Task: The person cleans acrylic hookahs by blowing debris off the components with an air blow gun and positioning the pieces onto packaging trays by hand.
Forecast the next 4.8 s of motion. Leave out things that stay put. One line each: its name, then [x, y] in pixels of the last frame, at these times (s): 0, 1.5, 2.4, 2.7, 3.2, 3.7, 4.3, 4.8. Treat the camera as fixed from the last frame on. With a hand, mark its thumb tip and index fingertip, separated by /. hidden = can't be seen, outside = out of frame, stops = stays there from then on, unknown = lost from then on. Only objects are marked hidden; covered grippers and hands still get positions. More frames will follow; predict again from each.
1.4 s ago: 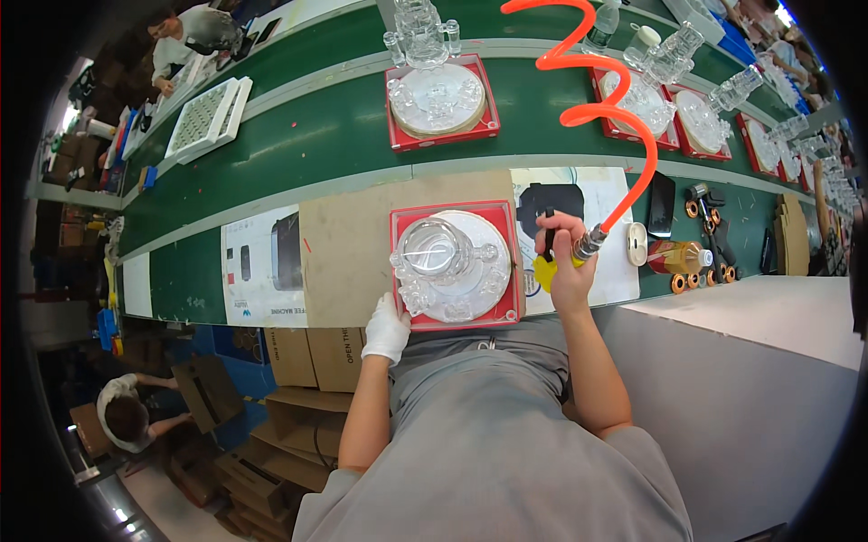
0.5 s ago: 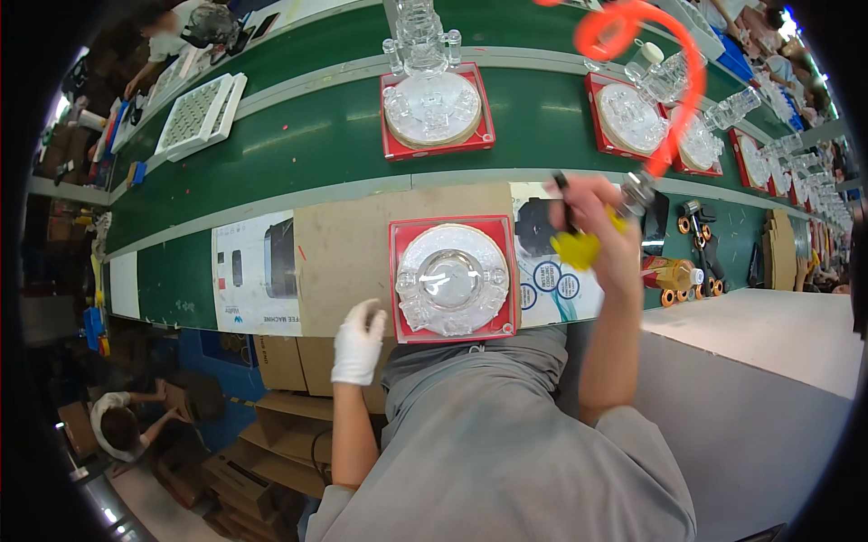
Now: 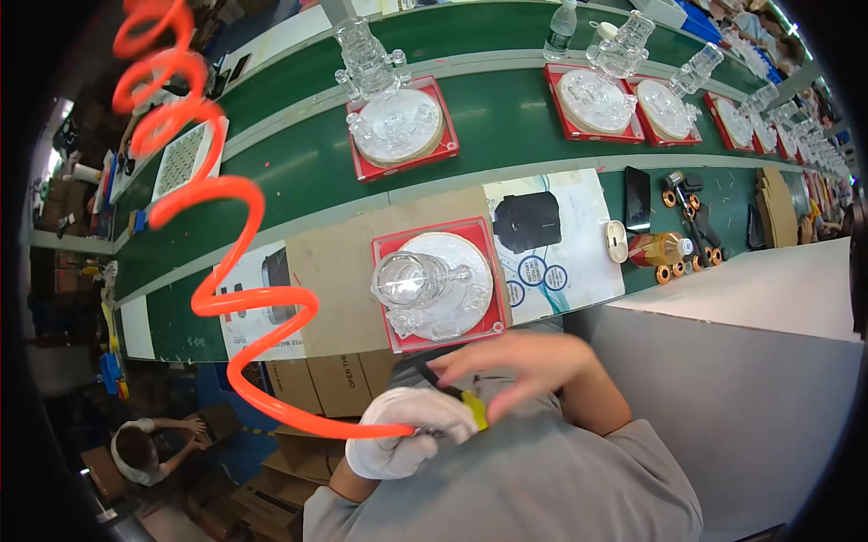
yellow air blow gun with orange coiled hose: [464, 411] [347, 399] [368, 333] [371, 310] [301, 354] stops
clear acrylic hookah on red tray: [434, 285] [434, 285] [434, 285] [431, 284] [390, 300] [380, 297] stops
left hand: [448, 467]/[461, 413] [299, 392]/[314, 378] [415, 322]/[364, 276] [432, 298]/[381, 256] [233, 310]/[222, 289] [220, 311]/[218, 289] [226, 310]/[220, 288] [228, 305]/[224, 284]
right hand: [483, 399]/[452, 368] [501, 251]/[505, 253] [604, 296]/[596, 292] [599, 313]/[593, 310] [596, 309]/[589, 305] [488, 226]/[479, 230] [450, 212]/[450, 219] [455, 215]/[454, 222]

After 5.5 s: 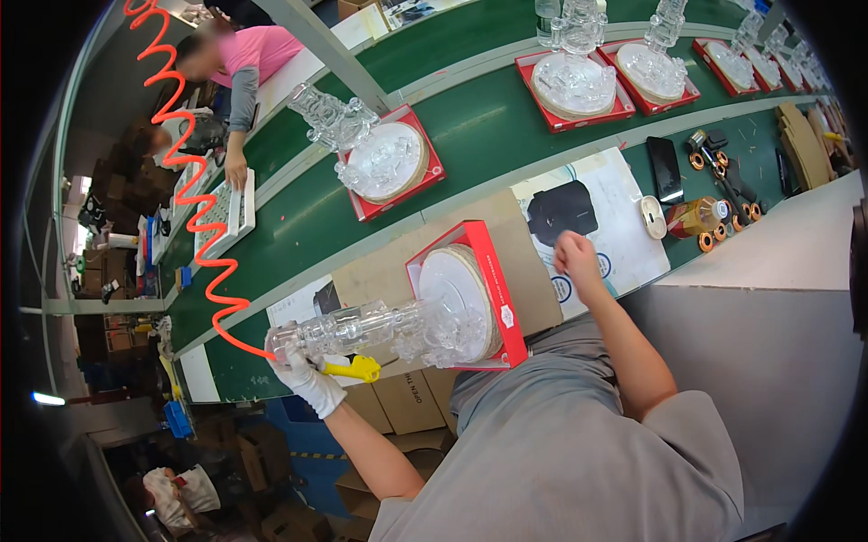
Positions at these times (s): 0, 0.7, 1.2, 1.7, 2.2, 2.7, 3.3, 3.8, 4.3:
yellow air blow gun with orange coiled hose: [353, 369] [253, 355] [269, 374] [547, 313] [593, 323] [626, 316] [557, 244] [570, 256] [569, 257]
clear acrylic hookah on red tray: [434, 312] [303, 306] stops
clear acrylic hookah on red tray: [376, 156] [376, 156] [376, 156] [376, 156] [376, 156] [342, 196] [502, 295] [482, 271] [475, 272]
left hand: [286, 340]/[275, 327] [239, 300]/[215, 293] [226, 305]/[222, 300] [547, 301]/[553, 286] [302, 125]/[282, 117] [327, 136]/[293, 132] [498, 234]/[487, 230] [513, 251]/[459, 217] [495, 235]/[445, 219]
right hand: [562, 236]/[564, 255] [619, 355]/[622, 365] [620, 342]/[625, 353] [526, 330]/[515, 294] [585, 294]/[585, 266] [622, 280]/[619, 263] [526, 233]/[531, 205] [512, 238]/[514, 205] [508, 241]/[512, 209]

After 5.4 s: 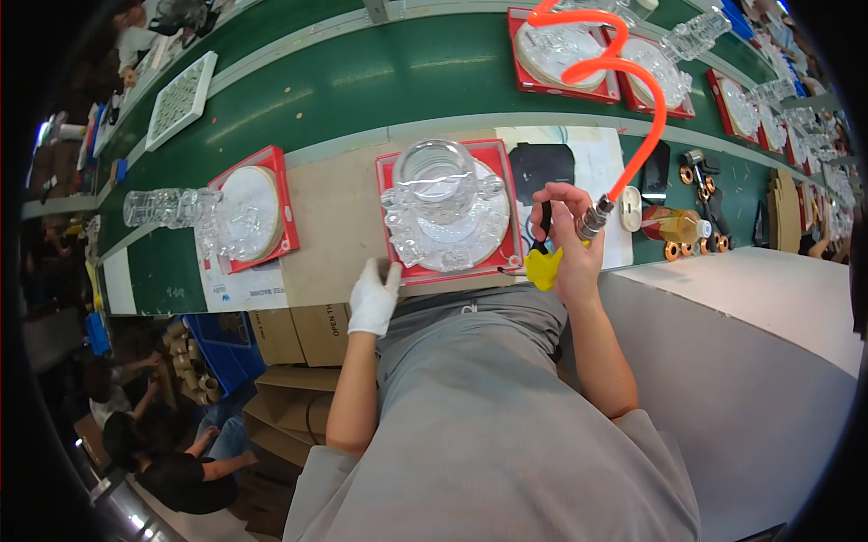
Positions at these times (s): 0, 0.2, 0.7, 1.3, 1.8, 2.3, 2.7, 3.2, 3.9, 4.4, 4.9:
yellow air blow gun with orange coiled hose: [549, 262] [518, 274] [560, 264] [545, 178] [528, 144] [591, 250] [595, 254] [581, 261] [499, 275] [444, 265] [382, 247]
clear acrylic hookah on red tray: [446, 211] [446, 211] [446, 211] [446, 211] [446, 211] [448, 224] [381, 179] [256, 225] [238, 232] stops
left hand: [400, 267]/[384, 264] [405, 265]/[386, 259] [402, 276]/[393, 265] [405, 284]/[393, 278] [412, 284]/[400, 285] [435, 289]/[425, 282] [370, 250]/[360, 245] [273, 277]/[268, 271] [416, 285]/[418, 280] [444, 272]/[440, 268] [389, 267]/[379, 272]
right hand: [556, 205]/[551, 188] [532, 221]/[527, 207] [584, 212]/[573, 211] [562, 125]/[550, 132] [561, 83]/[541, 81] [624, 204]/[612, 200] [619, 210]/[609, 207] [607, 216]/[598, 218] [496, 231]/[489, 235] [466, 211]/[467, 176] outside

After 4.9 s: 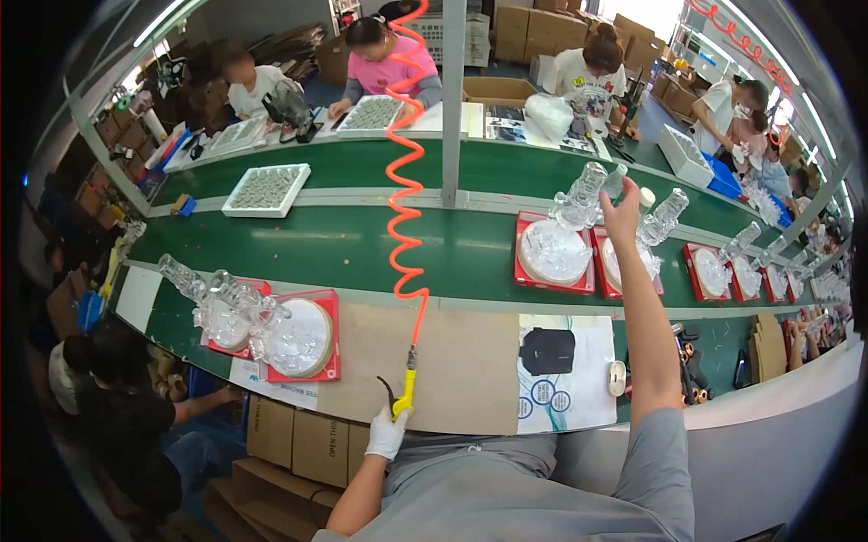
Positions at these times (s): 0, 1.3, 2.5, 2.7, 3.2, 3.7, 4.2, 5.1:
yellow air blow gun with orange coiled hose: [404, 393] [389, 397] [376, 383] [359, 349] [467, 304] [511, 285] [387, 272] [363, 275]
clear acrylic hookah on red tray: [557, 245] [557, 245] [557, 245] [557, 245] [557, 245] [490, 374] [470, 364] [468, 366]
left hand: [407, 410]/[396, 412] [392, 413]/[390, 410] [401, 411]/[390, 402] [409, 379]/[396, 376] [503, 344]/[475, 344] [531, 331]/[510, 338] [419, 297]/[403, 319] [398, 300]/[389, 316]
right hand: [598, 193]/[622, 177] [525, 370]/[547, 350] [524, 422]/[522, 422] [519, 425]/[518, 421] [515, 427]/[522, 427] [523, 427]/[528, 430] [519, 406]/[506, 406] [512, 424]/[509, 418]

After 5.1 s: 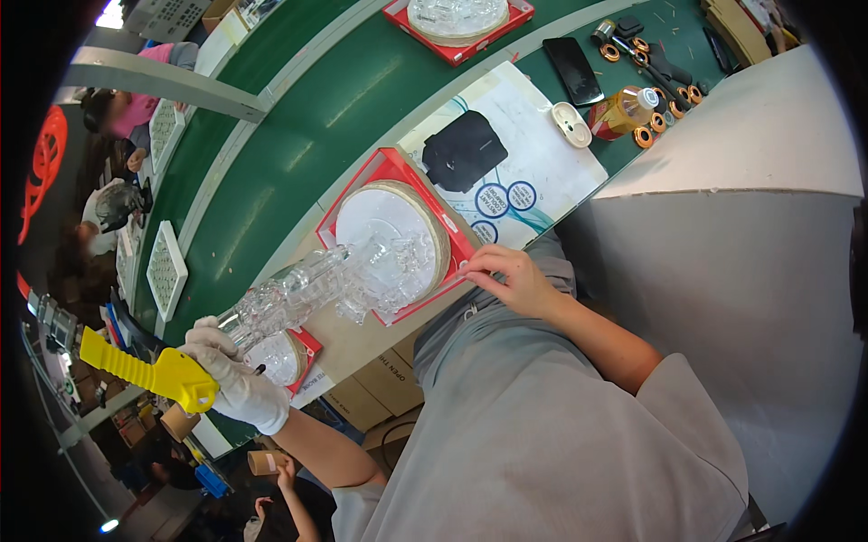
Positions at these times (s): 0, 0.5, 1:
yellow air blow gun with orange coiled hose: [156, 373] [169, 312] [193, 274]
left hand: [197, 343]/[216, 351] [239, 301]/[245, 309] [277, 284]/[253, 283]
right hand: [472, 278]/[465, 271] [511, 284]/[510, 273] [492, 266]/[501, 260]

